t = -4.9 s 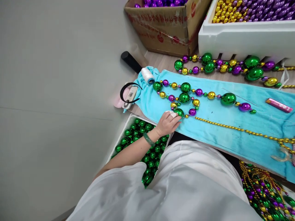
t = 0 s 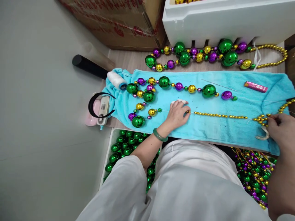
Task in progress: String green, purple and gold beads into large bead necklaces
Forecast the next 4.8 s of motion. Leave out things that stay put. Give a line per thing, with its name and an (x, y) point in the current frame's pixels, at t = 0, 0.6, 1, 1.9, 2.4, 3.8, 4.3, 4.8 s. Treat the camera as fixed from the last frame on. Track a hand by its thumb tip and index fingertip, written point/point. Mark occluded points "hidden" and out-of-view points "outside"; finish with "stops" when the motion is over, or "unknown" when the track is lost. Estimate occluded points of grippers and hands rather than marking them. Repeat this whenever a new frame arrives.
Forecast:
green, purple and gold bead necklace: (148, 96) (149, 96) (150, 96) (152, 95) (154, 95) (162, 93) stops
short strand of small gold beads: (278, 112) (281, 111) (282, 109) (283, 109) (285, 107) (290, 106) (291, 105) outside
left hand: (189, 114)/(189, 112) (192, 113)/(193, 112) (202, 115)/(202, 113) (212, 118)/(211, 111) (218, 117)/(217, 111) (227, 115)/(228, 112) (232, 115)/(234, 113) (248, 113)/(245, 114)
right hand: (268, 118)/(269, 120) (268, 117)/(268, 118) (267, 117)/(267, 118) (267, 117)/(267, 118) (268, 117)/(266, 118) (269, 116)/(266, 117) (269, 116)/(265, 117) (276, 117)/(271, 117)

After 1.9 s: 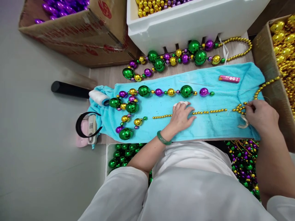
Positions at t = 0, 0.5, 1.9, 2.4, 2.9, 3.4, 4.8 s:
green, purple and gold bead necklace: (132, 107) (133, 107) (138, 105) (138, 104) (138, 104) (136, 105) (139, 106)
short strand of small gold beads: (256, 96) (257, 95) (260, 93) (261, 92) (263, 90) (268, 93) (268, 93)
left hand: (195, 117)/(194, 111) (200, 116)/(199, 110) (208, 112)/(209, 109) (213, 110)/(215, 108) (226, 106)/(225, 108) (213, 98)/(212, 101) (196, 101)/(194, 103)
right hand: (246, 106)/(247, 107) (246, 106)/(246, 108) (247, 105)/(245, 107) (247, 105)/(244, 106) (252, 105)/(249, 106) (224, 105)/(221, 106) (228, 104)/(223, 106)

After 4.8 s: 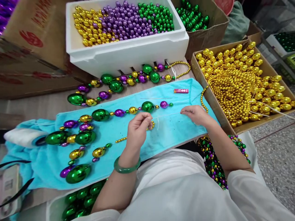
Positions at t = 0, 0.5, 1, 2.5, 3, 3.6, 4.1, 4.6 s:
green, purple and gold bead necklace: (86, 138) (80, 138) (80, 137) (81, 140) (77, 143) (78, 142) (74, 147) (74, 147)
small scissors with cream handles: (199, 123) (199, 123) (199, 123) (211, 127) (174, 135) (178, 134) (196, 125) (213, 121)
left hand: (151, 117)/(151, 120) (134, 112)/(134, 115) (134, 117)/(133, 119) (161, 119)/(161, 120) (162, 120)/(161, 121) (164, 124)/(165, 124) (171, 133)/(174, 133) (165, 133)/(168, 133)
right hand: (183, 113)/(181, 115) (193, 108)/(192, 110) (171, 116)/(168, 117) (210, 128)/(208, 122) (172, 128)/(168, 132) (177, 124)/(175, 127) (189, 121)/(191, 118) (202, 117)/(206, 105)

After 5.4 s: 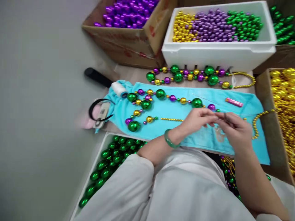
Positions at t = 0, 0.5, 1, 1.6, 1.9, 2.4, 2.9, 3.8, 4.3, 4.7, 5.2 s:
green, purple and gold bead necklace: (146, 104) (140, 109) (143, 107) (149, 103) (152, 101) (154, 100) (153, 101) (163, 99) (165, 98) (169, 98) (155, 100)
small scissors with cream handles: (222, 126) (225, 123) (227, 120) (237, 122) (251, 123) (234, 112) (257, 112) (252, 99) (294, 88) outside (265, 106)
left hand: (216, 117)/(216, 119) (219, 139)/(221, 139) (196, 117)/(196, 119) (220, 118)/(223, 120) (222, 109)/(221, 111) (220, 96)/(220, 98) (221, 101)/(220, 103) (229, 96)/(227, 98) (200, 100)/(199, 101) (220, 112)/(218, 114) (217, 110)/(216, 111)

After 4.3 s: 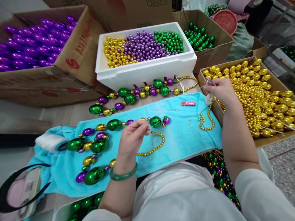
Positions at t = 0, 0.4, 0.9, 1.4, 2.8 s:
green, purple and gold bead necklace: (99, 146) (97, 149) (97, 147) (98, 147) (92, 157)
small scissors with cream handles: (210, 89) (166, 61) (202, 109) (182, 133) (194, 137)
left hand: (147, 126)/(148, 127) (172, 127)/(172, 129) (173, 122)/(174, 123) (174, 125)/(174, 128) (135, 129)/(139, 130)
right hand: (204, 87)/(206, 91) (160, 60)/(162, 67) (198, 103)/(199, 111) (181, 126)/(178, 132) (148, 134)/(145, 127)

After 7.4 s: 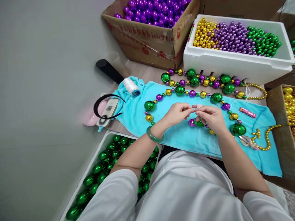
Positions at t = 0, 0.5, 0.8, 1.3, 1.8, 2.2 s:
left hand: (194, 111)/(192, 115) (192, 111)/(192, 115) (188, 115)/(189, 117) (189, 117)/(189, 119) (194, 123)/(193, 121) (194, 121)/(196, 122)
right hand: (196, 112)/(195, 114) (193, 111)/(192, 111) (194, 113)/(193, 115) (194, 124)/(196, 125) (197, 123)/(197, 124) (197, 124)/(198, 125)

